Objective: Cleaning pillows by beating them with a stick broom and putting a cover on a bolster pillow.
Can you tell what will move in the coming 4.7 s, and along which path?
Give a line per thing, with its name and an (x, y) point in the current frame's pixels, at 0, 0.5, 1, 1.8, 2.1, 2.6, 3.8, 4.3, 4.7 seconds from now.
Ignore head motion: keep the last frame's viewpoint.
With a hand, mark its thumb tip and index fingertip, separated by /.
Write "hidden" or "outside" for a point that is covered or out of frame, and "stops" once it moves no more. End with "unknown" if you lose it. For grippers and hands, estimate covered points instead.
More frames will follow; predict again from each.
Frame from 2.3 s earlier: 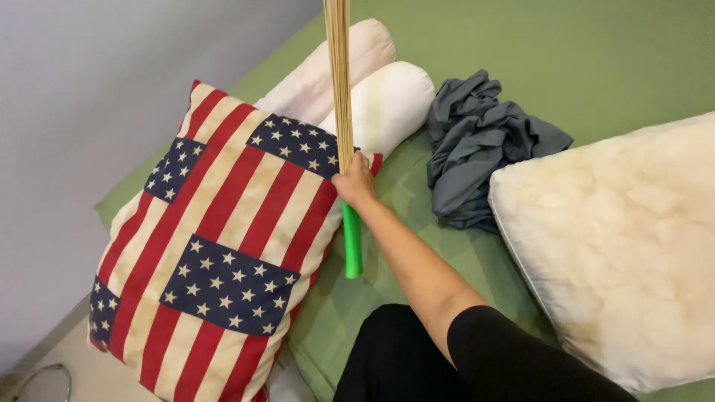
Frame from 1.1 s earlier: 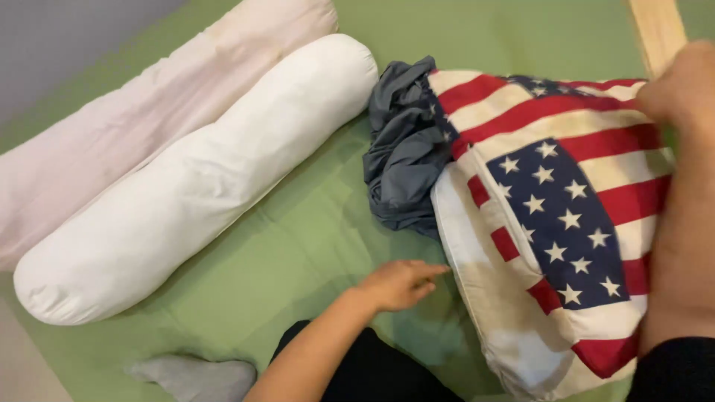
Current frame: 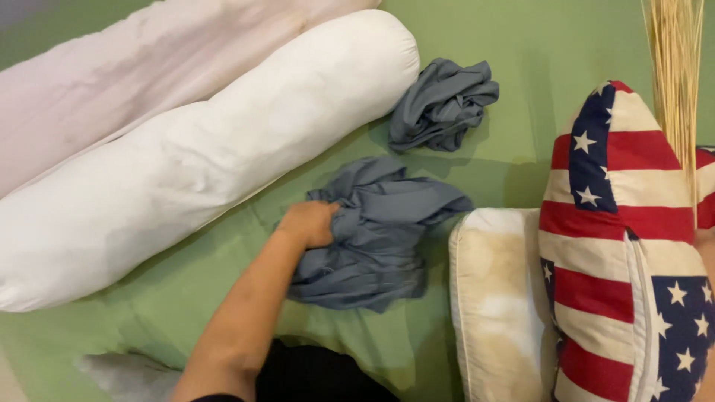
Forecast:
stick broom with green handle: hidden (614, 94) (544, 143) (512, 139) (456, 101) (178, 198) (310, 137) (238, 125) (347, 99)
white bolster pillow: (201, 168) (201, 168) (201, 168) (279, 121) (207, 178) (252, 163) (211, 200) (224, 216) (197, 209)
gray fabric bolster cover: (369, 237) (341, 236) (309, 228) stops
small crumpled gray cover: (442, 105) (442, 105) (445, 93) (364, 153) stops
left hand: (327, 230)/(338, 209) (373, 177)/(370, 146) (412, 148)/(414, 134) (82, 223)/(37, 224) outside (45, 348)/(40, 319) (12, 368)/(3, 384) (51, 388)/(9, 370) (12, 384)/outside

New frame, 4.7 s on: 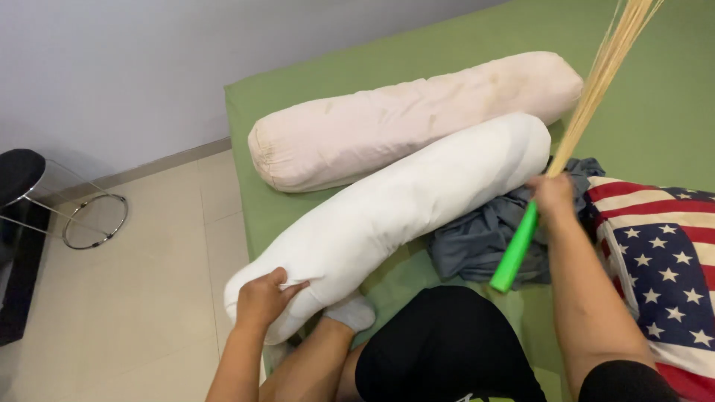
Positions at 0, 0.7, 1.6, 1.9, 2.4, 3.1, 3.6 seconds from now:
stick broom with green handle: (570, 140) (386, 259) (505, 150) (394, 208) (411, 161) (408, 242) (398, 267)
white bolster pillow: (397, 210) (397, 210) (399, 228) (398, 227) (416, 238) (398, 199) (397, 208)
left hand: (307, 282)/(280, 286) (284, 274)/(280, 275) (287, 286)/(268, 275) (286, 291)/(273, 283) (279, 290)/(261, 301) (302, 283)/(279, 293) (293, 284)/(259, 252)
right hand: (528, 180)/(532, 184) (417, 298)/(409, 279) (499, 196)/(508, 189) (440, 247)/(438, 231) (449, 203)/(449, 190) (441, 270)/(433, 254) (436, 303)/(429, 286)

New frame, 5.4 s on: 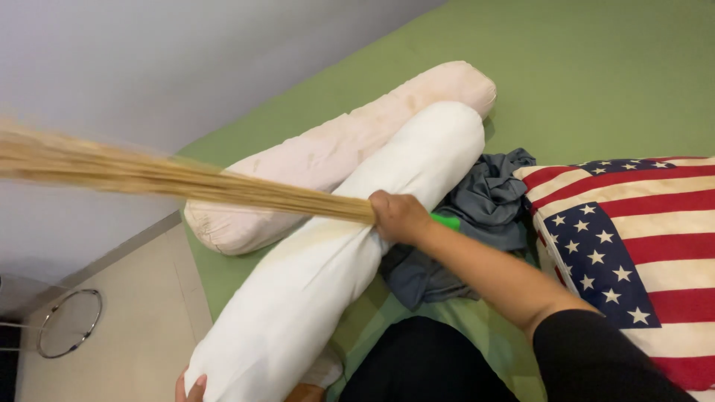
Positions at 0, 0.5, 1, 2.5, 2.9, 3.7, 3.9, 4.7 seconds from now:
stick broom with green handle: (279, 197) (530, 98) (490, 147) (335, 338) (351, 269) (330, 312) (406, 148) (412, 190)
white bolster pillow: (341, 251) (500, 166) (480, 193) (491, 200) stops
stained pale pink bolster pillow: (335, 151) (335, 151) (355, 137) (333, 230) (333, 232) (333, 242) (334, 231) (333, 242)
right hand: (379, 212)/(377, 201) (525, 126)/(537, 111) (493, 174)/(504, 165) (386, 335)/(376, 319) (374, 285)/(376, 279) (369, 325)/(365, 302) (402, 190)/(413, 188) (407, 210)/(408, 211)

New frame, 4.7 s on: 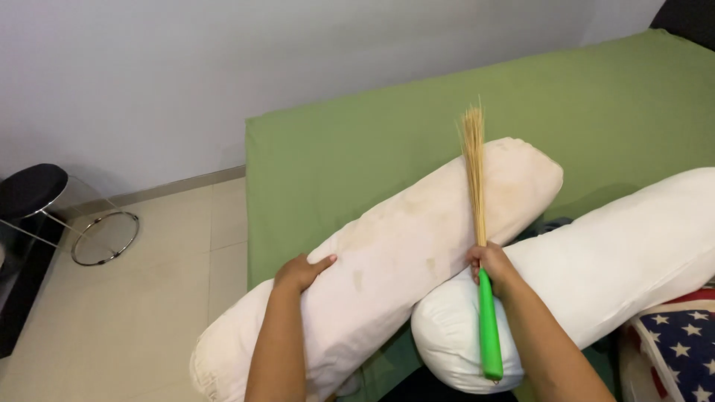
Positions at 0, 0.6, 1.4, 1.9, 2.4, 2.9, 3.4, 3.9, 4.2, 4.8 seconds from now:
stick broom with green handle: (481, 234) (557, 171) (437, 254) (367, 337) (454, 272) (472, 236) (424, 218) (423, 165) (508, 126) (431, 227)
stained pale pink bolster pillow: (385, 262) (347, 261) (375, 257) (386, 270) (377, 282) (374, 282) (376, 290) (369, 279) (385, 230) (378, 248)
left hand: (335, 258)/(311, 259) (326, 284)/(312, 289) (294, 301)/(259, 268) (235, 330)/(229, 329) (221, 352)/(227, 348) (214, 349)/(222, 340) outside/(226, 371) (211, 391)/(186, 399) (264, 385)/(255, 380) (304, 382)/(286, 361)
right hand: (471, 253)/(472, 255) (537, 196)/(540, 192) (446, 283)/(441, 273) (397, 365)/(389, 336) (465, 305)/(464, 300) (468, 270)/(477, 262) (436, 249)/(427, 216) (446, 201)/(451, 184) (500, 159)/(520, 140) (449, 275)/(450, 256)

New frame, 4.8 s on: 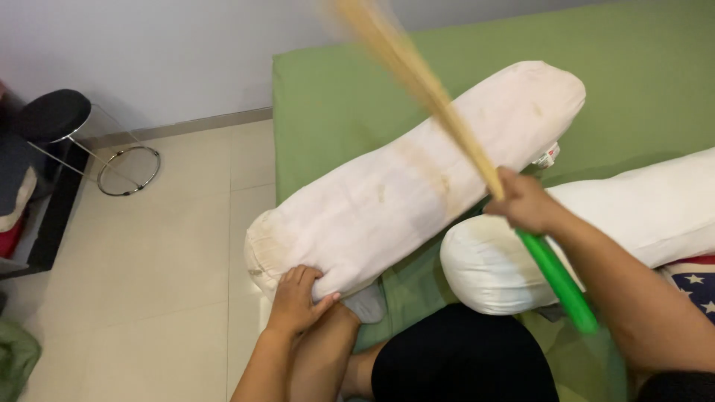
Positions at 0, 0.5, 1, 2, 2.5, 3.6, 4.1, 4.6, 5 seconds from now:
stick broom with green handle: (478, 162) (437, 197) (422, 230) (510, 197) (625, 129) (589, 117) (540, 182) stops
white bolster pillow: (609, 218) (609, 218) (609, 218) (609, 218) (609, 218) (609, 218) (609, 218) (662, 165) (534, 222)
stained pale pink bolster pillow: (419, 179) (423, 183) (425, 181) (415, 194) (435, 202) (411, 185) (423, 169) (423, 158) (412, 165)
left hand: (336, 296)/(319, 276) (332, 286)/(320, 269) (329, 285)/(318, 270) (252, 224)/(248, 220) (299, 323)/(300, 307) (289, 256)/(241, 226) (351, 246)/(364, 226) (351, 247)/(359, 218) (355, 269)/(354, 229)
right hand: (490, 210)/(492, 193) (465, 240)/(466, 221) (450, 259)/(447, 237) (500, 218)/(501, 213) (576, 149)/(578, 153) (556, 129)/(562, 136) (595, 175)/(605, 172) (600, 204)/(626, 181) (549, 200)/(576, 190)

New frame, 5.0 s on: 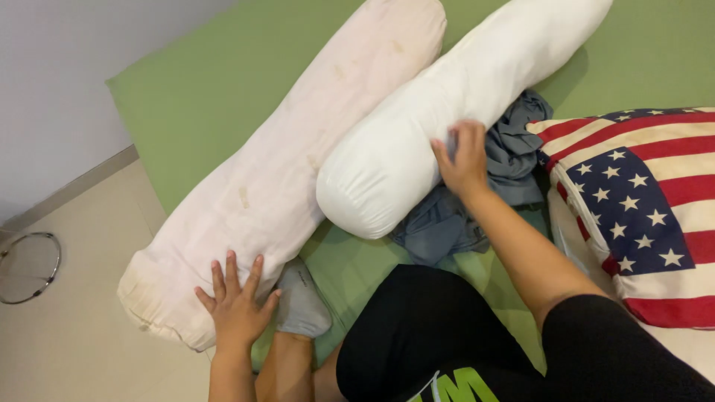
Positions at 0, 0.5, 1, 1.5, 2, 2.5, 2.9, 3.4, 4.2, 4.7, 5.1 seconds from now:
stained pale pink bolster pillow: (285, 173) (303, 153) stops
gray fabric bolster cover: (441, 229) (442, 219) outside (126, 353) (249, 285) (212, 310) (210, 356) (229, 392) (229, 378) (250, 366) outside
gray fabric pillowcase: hidden hidden (297, 180) (406, 203) (474, 239) stops
left hand: (278, 293)/(259, 257) (268, 306)/(257, 281) (204, 358)/(176, 318) (20, 373)/outside (178, 330)/(177, 303) (107, 360)/(107, 330) outside outside outside outside outside
right hand: (430, 150)/(449, 130) (449, 156)/(440, 148) (242, 105)/(256, 115) (272, 141)/(270, 106) (280, 205)/(272, 196) (233, 265)/(231, 236) (251, 286)/(245, 286) (249, 279)/(242, 280) (359, 187)/(362, 172) (418, 255)/(403, 244) outside/(236, 386)

